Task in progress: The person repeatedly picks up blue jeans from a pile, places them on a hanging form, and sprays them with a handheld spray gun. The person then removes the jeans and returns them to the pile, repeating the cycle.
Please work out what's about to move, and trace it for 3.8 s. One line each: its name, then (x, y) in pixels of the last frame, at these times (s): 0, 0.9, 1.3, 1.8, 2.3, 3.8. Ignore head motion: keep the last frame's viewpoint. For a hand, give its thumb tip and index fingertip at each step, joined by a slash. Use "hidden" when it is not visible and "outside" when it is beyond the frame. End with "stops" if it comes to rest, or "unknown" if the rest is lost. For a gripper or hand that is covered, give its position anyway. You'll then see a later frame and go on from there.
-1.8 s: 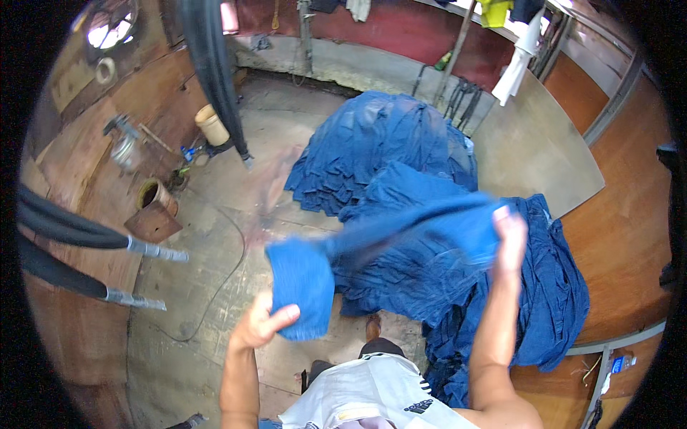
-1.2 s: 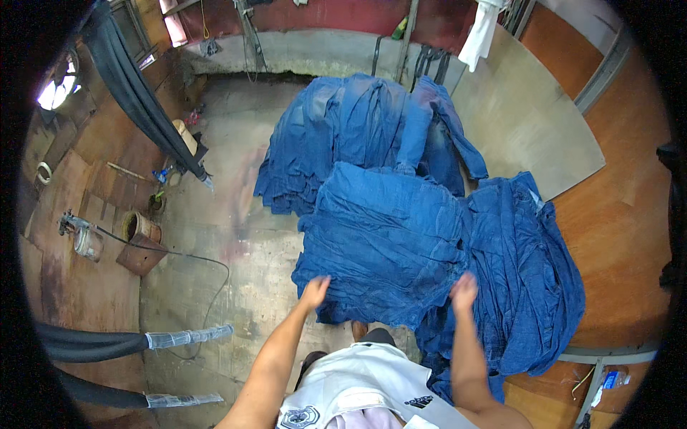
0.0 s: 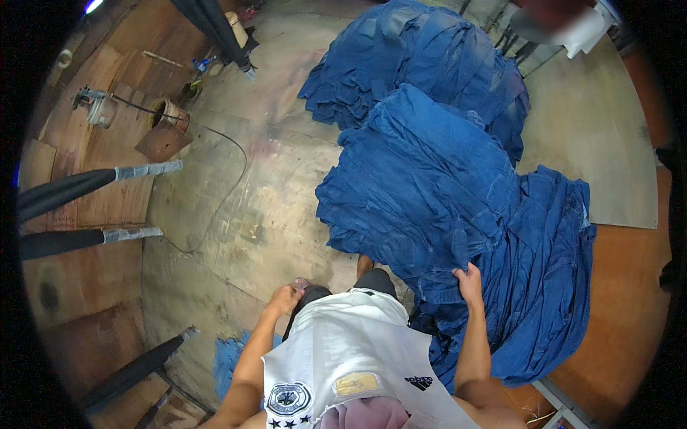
dark blue jeans: (419, 257) (251, 304) (329, 357) outside (424, 422) (447, 415)
left hand: (307, 291)/(302, 284) (264, 336)/(262, 311) (324, 354)/(327, 351) (350, 339)/(346, 326) (394, 387)/(419, 375) (469, 387)/(480, 375)
right hand: (453, 270)/(454, 263) (267, 348)/(272, 325) (318, 389)/(322, 381) outside outside outside

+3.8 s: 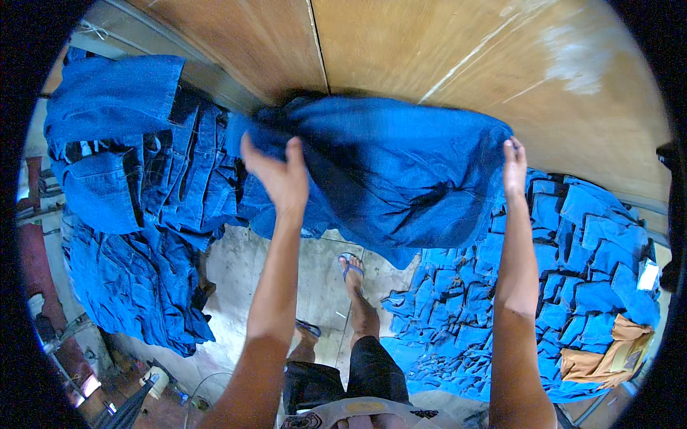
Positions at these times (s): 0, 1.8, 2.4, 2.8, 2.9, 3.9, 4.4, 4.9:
blue jeans with open fly: hidden (166, 282) (166, 282) (166, 282) (162, 276) (263, 412) (256, 392) (252, 404)
left hand: (296, 138)/(245, 134) (273, 382)/(279, 381) (313, 418)/(314, 416) (262, 399)/(271, 396) (244, 394)/(253, 389) outside outside outside
right hand: (505, 140)/(511, 136) (367, 272)/(365, 269) (185, 294)/(185, 284) (124, 250)/(113, 234) (126, 256)/(120, 246) outside/(223, 428) (224, 418)/(230, 417) (214, 422)/(214, 420)

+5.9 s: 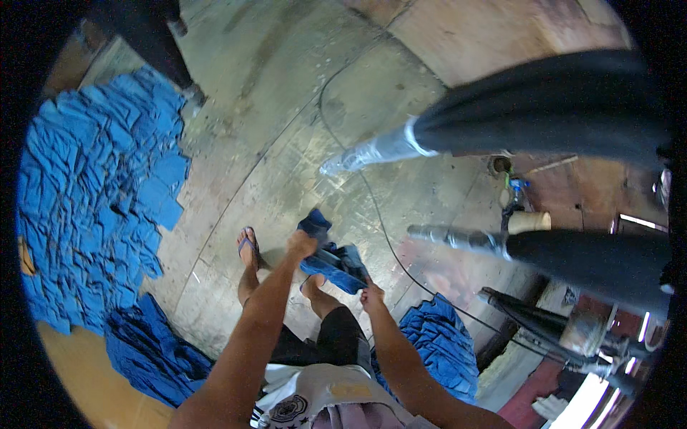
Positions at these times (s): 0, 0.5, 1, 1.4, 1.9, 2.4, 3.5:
blue jeans with open fly: (335, 261) (297, 220) (317, 192) (383, 224) (588, 88) (573, 89) hidden
left hand: (314, 240)/(311, 239) (244, 188)/(248, 201) (250, 168)/(244, 182) (419, 141)/(416, 162) unknown
right hand: (367, 274)/(366, 284) (326, 199)/(327, 202) (382, 225)/(375, 240) (473, 255)/(472, 260) unknown

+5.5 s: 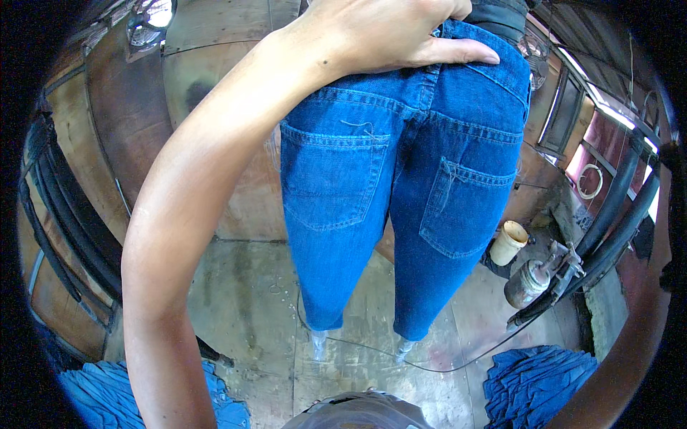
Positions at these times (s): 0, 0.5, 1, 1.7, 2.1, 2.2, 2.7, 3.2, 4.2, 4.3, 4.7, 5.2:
blue jeans with open fly: (399, 166) (421, 207) (415, 212) (377, 215) (422, 246) (425, 245) (404, 227) (405, 236) (406, 220) (401, 224) (411, 223) (409, 255)
metal spray gun with canister: (540, 277) (540, 277) (540, 277) (538, 270) (539, 277) (541, 283) (593, 352) (461, 407) (523, 357) (541, 360) (445, 411) (476, 388)
black inflatable two-legged form: (419, 97) (446, 111) (439, 127) (413, 120) (437, 124) (441, 123) (438, 123) (453, 125) (397, 101) (391, 100) (412, 105) (466, 121)
left hand: (477, 60)/(429, 23) (525, 61)/(482, 26) outside outside (485, 33)/outside (479, 32)/outside (431, 48)/outside (434, 48)/outside (379, 25)/(333, 13) (379, 26)/(339, 17) (401, 37)/(323, 8) (426, 108)/(339, 28)

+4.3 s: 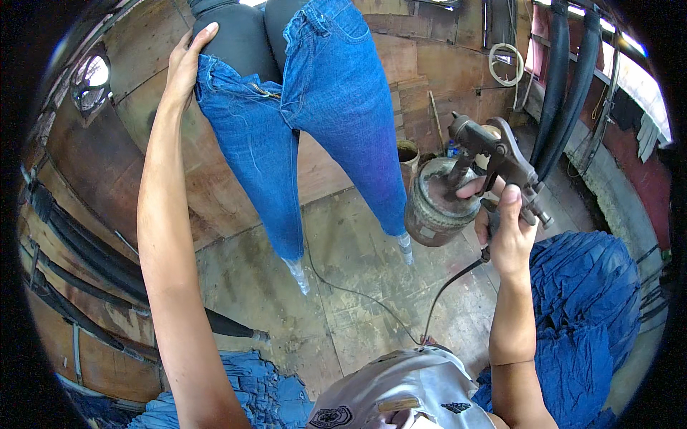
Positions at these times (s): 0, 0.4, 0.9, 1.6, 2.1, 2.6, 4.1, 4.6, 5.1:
blue jeans with open fly: (301, 123) (307, 119) (292, 132) (300, 150) (319, 140) (306, 108) (271, 110) (274, 112) (277, 114)
metal spray gun with canister: (467, 182) (442, 295) (402, 213) (424, 201) (438, 288) (461, 162) (394, 205) (418, 181) (409, 182)
black inflatable two-legged form: (264, 51) (277, 48) (298, 37) (288, 55) (291, 49) (272, 24) (245, 22) (247, 26) (250, 30)
left hand: (214, 24)/(207, 25) (228, 21)/(197, 26) (230, 48)/(202, 35) (276, 42)/(210, 17) (320, 19)/outside (281, 30)/outside unknown
right hand: (511, 184)/(480, 177) (416, 268)/(421, 259) (428, 241)/(412, 211) (492, 203)/(457, 208) (423, 271)/(421, 261) (498, 166)/(471, 144) (379, 168)/(376, 154) (442, 151)/(427, 168) (429, 194)/(405, 172)

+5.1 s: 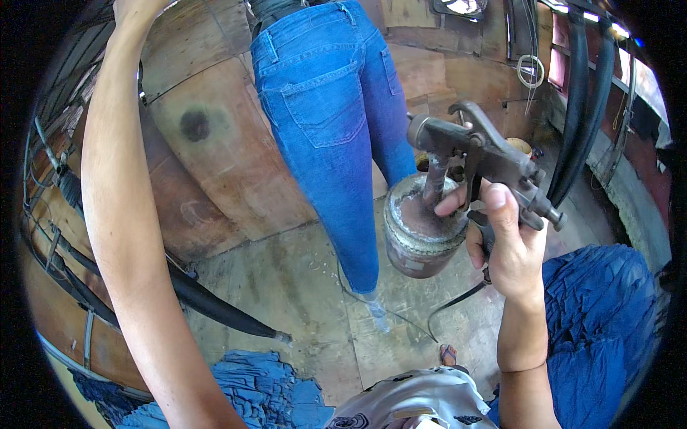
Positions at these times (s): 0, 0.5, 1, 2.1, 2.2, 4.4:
blue jeans with open fly: (335, 118) (331, 117) (336, 112) (320, 119) (320, 123) (354, 124)
metal spray gun with canister: (451, 188) (434, 193) (462, 264) (487, 163) (486, 166) (509, 158)
black inflatable two-legged form: (311, 38) (310, 36) (308, 23) (294, 33) (292, 35) (317, 21)
left hand: outside outside outside (151, 2)/(139, 4) (152, 4)/(140, 6) (200, 56)/(192, 42)
right hand: (483, 188)/(459, 173) (458, 172)/(436, 167) (448, 230)/(457, 242) (498, 132)/(490, 138) (500, 134)/(491, 140) (453, 267)/(455, 260)

